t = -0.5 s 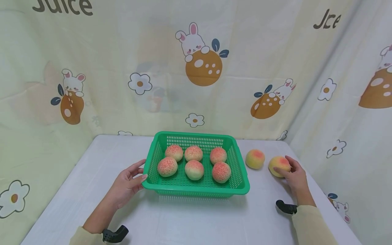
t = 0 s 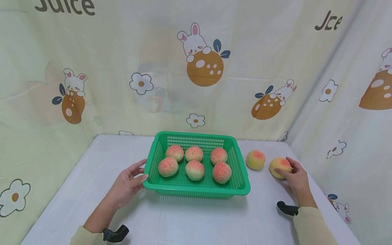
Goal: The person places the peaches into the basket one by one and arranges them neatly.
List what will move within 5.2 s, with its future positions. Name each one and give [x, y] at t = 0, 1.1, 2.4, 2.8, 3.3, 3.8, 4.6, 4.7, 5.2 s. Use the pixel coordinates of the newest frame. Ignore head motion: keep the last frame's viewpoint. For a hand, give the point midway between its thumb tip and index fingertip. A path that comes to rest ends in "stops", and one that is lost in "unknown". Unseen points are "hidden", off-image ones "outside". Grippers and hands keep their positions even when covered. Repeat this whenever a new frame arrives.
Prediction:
large yellow peach: [280, 167] [276, 169] [262, 166] [251, 166] [238, 167] [224, 169] [205, 168] [203, 168] [192, 170]
right hand: [284, 160] [280, 162] [268, 159] [257, 159] [244, 160] [230, 162] [211, 161] [209, 162] [197, 164]

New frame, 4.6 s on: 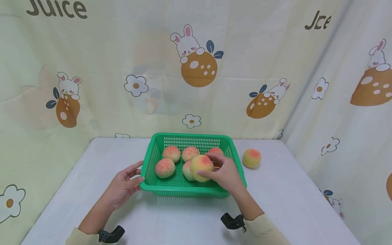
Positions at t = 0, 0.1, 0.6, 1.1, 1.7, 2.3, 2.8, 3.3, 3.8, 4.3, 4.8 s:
large yellow peach: [202, 168] [200, 168] [189, 170] [181, 174] [178, 176] stops
right hand: [207, 161] [205, 161] [194, 164] [186, 168] [184, 174] [182, 174] [184, 175] [185, 175] [194, 168] [213, 161] [240, 155]

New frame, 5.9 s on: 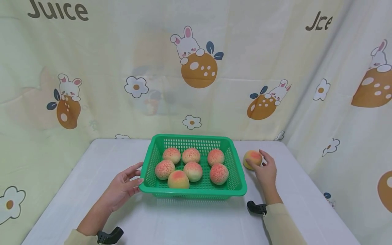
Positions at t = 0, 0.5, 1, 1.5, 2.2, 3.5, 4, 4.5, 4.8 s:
large yellow peach: [252, 160] [252, 160] [252, 161] [253, 164] [252, 166] [245, 168] [234, 168] [222, 169] [217, 170]
right hand: [258, 153] [257, 153] [257, 155] [258, 157] [258, 159] [252, 162] [241, 161] [228, 163] [222, 163]

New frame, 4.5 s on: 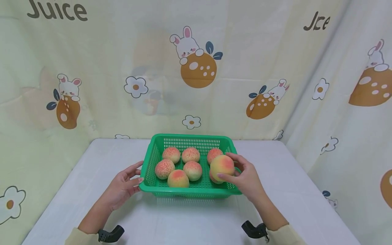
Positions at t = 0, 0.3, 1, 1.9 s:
large yellow peach: [222, 168] [217, 169] [209, 174] [206, 178]
right hand: [227, 162] [222, 162] [213, 169] [210, 175]

